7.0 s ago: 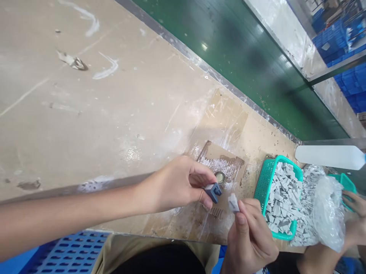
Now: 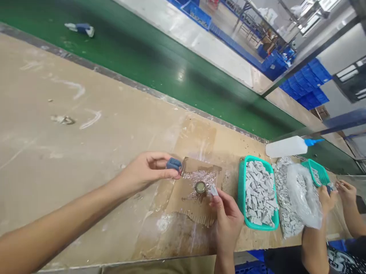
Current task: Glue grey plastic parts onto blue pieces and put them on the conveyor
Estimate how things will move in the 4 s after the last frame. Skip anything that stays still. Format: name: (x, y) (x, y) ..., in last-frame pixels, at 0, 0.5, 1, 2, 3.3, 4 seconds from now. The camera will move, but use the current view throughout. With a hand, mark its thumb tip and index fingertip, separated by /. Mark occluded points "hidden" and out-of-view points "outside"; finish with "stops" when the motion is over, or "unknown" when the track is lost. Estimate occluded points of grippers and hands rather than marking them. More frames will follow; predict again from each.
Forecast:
blue plastic piece: (174, 165) (176, 168) (174, 169) (182, 198) (178, 192) (169, 202)
small grey plastic part: (213, 190) (202, 186) (201, 186) (188, 197) (181, 187) (175, 194)
left hand: (183, 175)/(178, 169) (181, 178)/(180, 172) (179, 177)/(180, 174) (187, 209)/(189, 202) (187, 199)/(189, 199) (179, 191)/(178, 194)
right hand: (216, 196)/(217, 190) (206, 194)/(204, 186) (204, 195)/(201, 186) (195, 206)/(190, 196) (191, 202)/(183, 187) (176, 217)/(171, 182)

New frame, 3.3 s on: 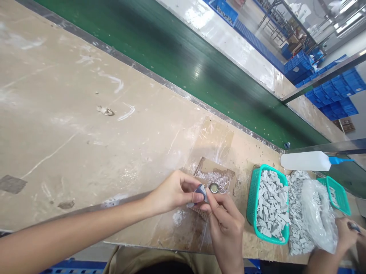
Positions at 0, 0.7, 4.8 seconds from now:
blue plastic piece: (200, 193) (195, 203) outside
left hand: (209, 202)/(208, 201) (204, 194)/(199, 195) outside
right hand: (210, 205)/(205, 190) (204, 219)/(198, 184) (280, 269)/(270, 232)

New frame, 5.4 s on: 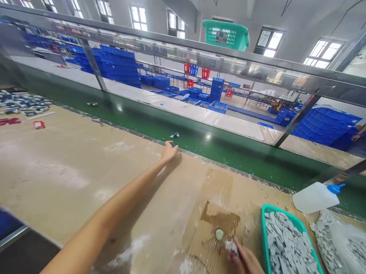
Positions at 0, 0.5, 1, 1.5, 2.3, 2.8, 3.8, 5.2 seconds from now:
blue plastic piece: (173, 145) (167, 133) (181, 132) stops
blue plastic piece: (175, 135) (173, 132) (199, 170) (205, 199) (202, 205) (206, 210) (210, 226) (204, 220)
small grey plastic part: hidden hidden (237, 243) (230, 235) (225, 233) (225, 233) (223, 239) (209, 220)
left hand: (180, 146)/(177, 145) (173, 133)/(170, 134) (200, 168)/(202, 172) (212, 208)/(212, 208) (211, 219)/(211, 214) (213, 223)/(213, 219) (215, 240)/(215, 235) (209, 210)/(209, 214)

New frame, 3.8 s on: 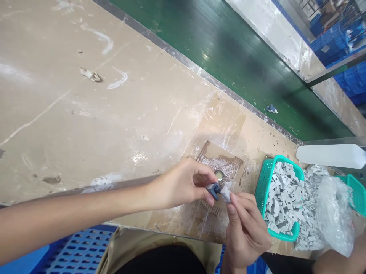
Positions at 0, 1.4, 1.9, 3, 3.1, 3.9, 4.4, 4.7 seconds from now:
blue plastic piece: (214, 190) (202, 174) (211, 92) (178, 24) stops
small grey plastic part: (225, 194) (206, 168) (214, 94) (184, 26) stops
blue plastic piece: (272, 110) (272, 110) (272, 110) (266, 75) (274, 92) (207, 163) (205, 166) (209, 174)
small grey plastic part: hidden hidden hidden hidden outside (208, 185) (199, 185) (211, 189)
left hand: (218, 203)/(219, 196) (218, 175)/(214, 173) (231, 96)/(227, 99) (261, 82)/(248, 76) (267, 93)/(251, 85) (218, 155)/(228, 148) (221, 165)/(225, 164) (218, 178)/(223, 173)
right hand: (230, 203)/(231, 199) (220, 185)/(210, 161) (287, 234)/(294, 207) unknown

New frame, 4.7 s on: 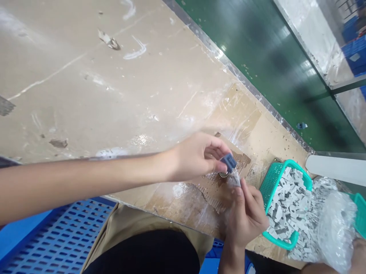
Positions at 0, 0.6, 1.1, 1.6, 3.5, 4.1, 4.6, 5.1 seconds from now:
blue plastic piece: (229, 162) (230, 188) (225, 181) (216, 171) (215, 15) (215, 15) hidden hidden
small grey plastic part: (234, 178) (232, 188) (224, 177) (216, 165) (220, 20) (220, 20) hidden hidden
blue plastic piece: (302, 126) (302, 126) (302, 126) (302, 126) (219, 125) (228, 146) (241, 151) (224, 172)
small grey plastic part: hidden hidden hidden hidden hidden (229, 172) (226, 174) (245, 187)
left hand: (228, 171)/(235, 166) (223, 189)/(238, 194) (224, 187)/(232, 186) (240, 180)/(231, 177) (263, 144)/(260, 133) (234, 162)/(239, 147) (235, 161)/(237, 155) (228, 178)/(232, 173)
right hand: (237, 189)/(244, 181) (239, 201)/(245, 195) (233, 199)/(240, 186) (257, 195)/(237, 165) unknown

